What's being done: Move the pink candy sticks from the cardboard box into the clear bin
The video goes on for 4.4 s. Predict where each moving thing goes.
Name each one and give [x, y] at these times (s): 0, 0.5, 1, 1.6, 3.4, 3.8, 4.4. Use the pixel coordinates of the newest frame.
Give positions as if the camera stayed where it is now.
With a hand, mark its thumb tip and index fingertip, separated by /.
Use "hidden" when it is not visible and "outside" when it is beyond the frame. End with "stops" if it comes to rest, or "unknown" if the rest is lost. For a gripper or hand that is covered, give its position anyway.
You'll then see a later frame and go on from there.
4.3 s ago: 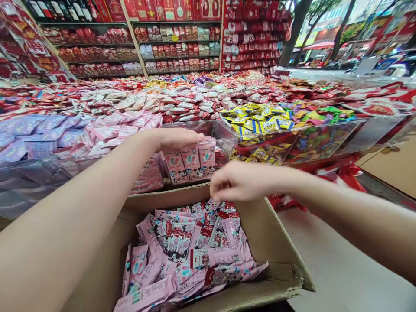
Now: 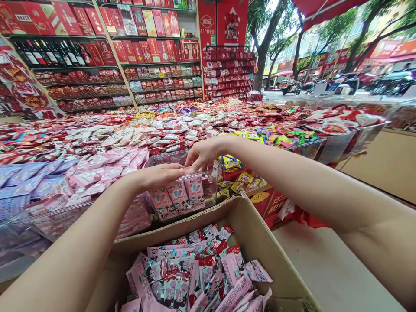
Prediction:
pink cartoon candy packet: [194, 191] [194, 188] [195, 190] [193, 177] [150, 175] [170, 155] hidden
left hand: [190, 171]/[191, 170] [188, 171]/[189, 167] [187, 172]/[190, 171] [186, 170]/[187, 173] [177, 172]/[179, 188] [177, 173]/[180, 189] [174, 172]/[180, 186]
right hand: [190, 175]/[186, 173] [191, 176]/[184, 173] [190, 176]/[184, 171] [194, 164]/[194, 161] [148, 162]/[157, 158] [164, 148]/[165, 140] unknown

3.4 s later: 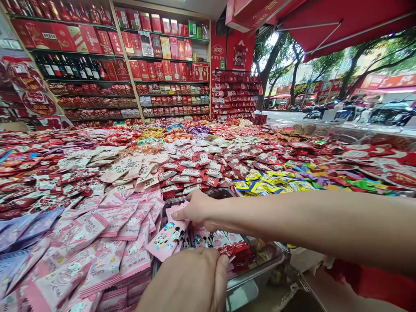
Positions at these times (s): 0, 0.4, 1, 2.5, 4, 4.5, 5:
pink cartoon candy packet: [168, 237] [197, 205] hidden hidden hidden hidden hidden
left hand: [222, 258]/[221, 282] [222, 261]/[222, 284] [218, 258]/[220, 275] [234, 257]/[221, 261] [236, 263]/[222, 274] [238, 263]/[223, 268] [234, 253]/[218, 256]
right hand: [168, 220]/[179, 208] [191, 197]/[191, 182] unknown

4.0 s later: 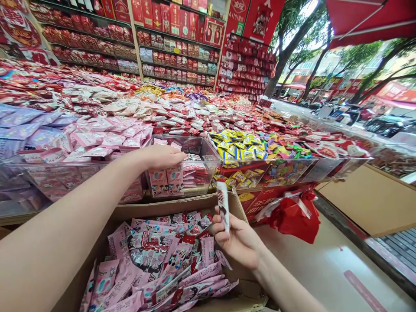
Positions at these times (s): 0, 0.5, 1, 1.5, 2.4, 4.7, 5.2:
red and white candy packet: [224, 208] [243, 223] [219, 234] [235, 129] [191, 174] stops
red and white candy packet: hidden hidden hidden hidden hidden [180, 220] [199, 299]
right hand: [222, 219]/[219, 209] [236, 206]/[212, 213] [246, 201]/[208, 206] [231, 123]/[226, 118] [194, 166]/[188, 169] [178, 224]/[181, 224] [217, 307]/[203, 303]

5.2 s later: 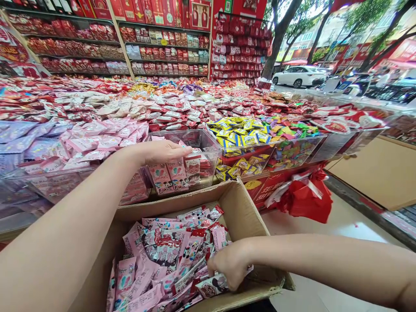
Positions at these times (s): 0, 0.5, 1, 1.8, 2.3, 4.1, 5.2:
red and white candy packet: [214, 284] [193, 295] [186, 293] hidden hidden hidden hidden
right hand: [233, 290]/[219, 288] [206, 304]/[176, 297] outside/[185, 301] [195, 155]/[192, 153] [193, 156]/[188, 158] unknown

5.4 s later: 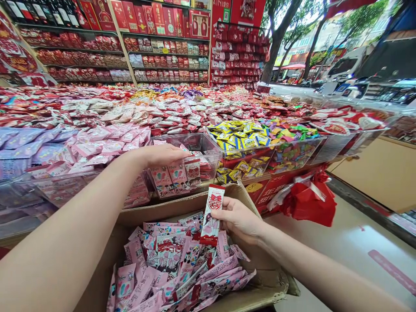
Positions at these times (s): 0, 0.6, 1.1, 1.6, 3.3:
red and white candy packet: [212, 215] [203, 134] [198, 147] [202, 163] hidden
right hand: [213, 212]/[210, 204] [205, 136]/[201, 130] [202, 148]/[197, 143] [190, 145]/[191, 149] [199, 159]/[189, 159]

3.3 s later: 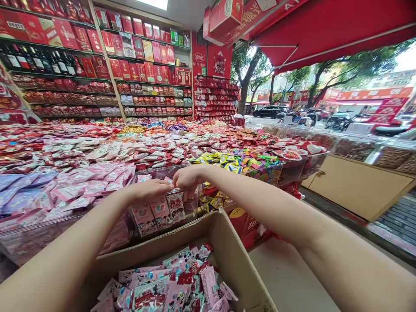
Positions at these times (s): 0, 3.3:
right hand: [183, 192]/[174, 193] [198, 210]/[187, 197]

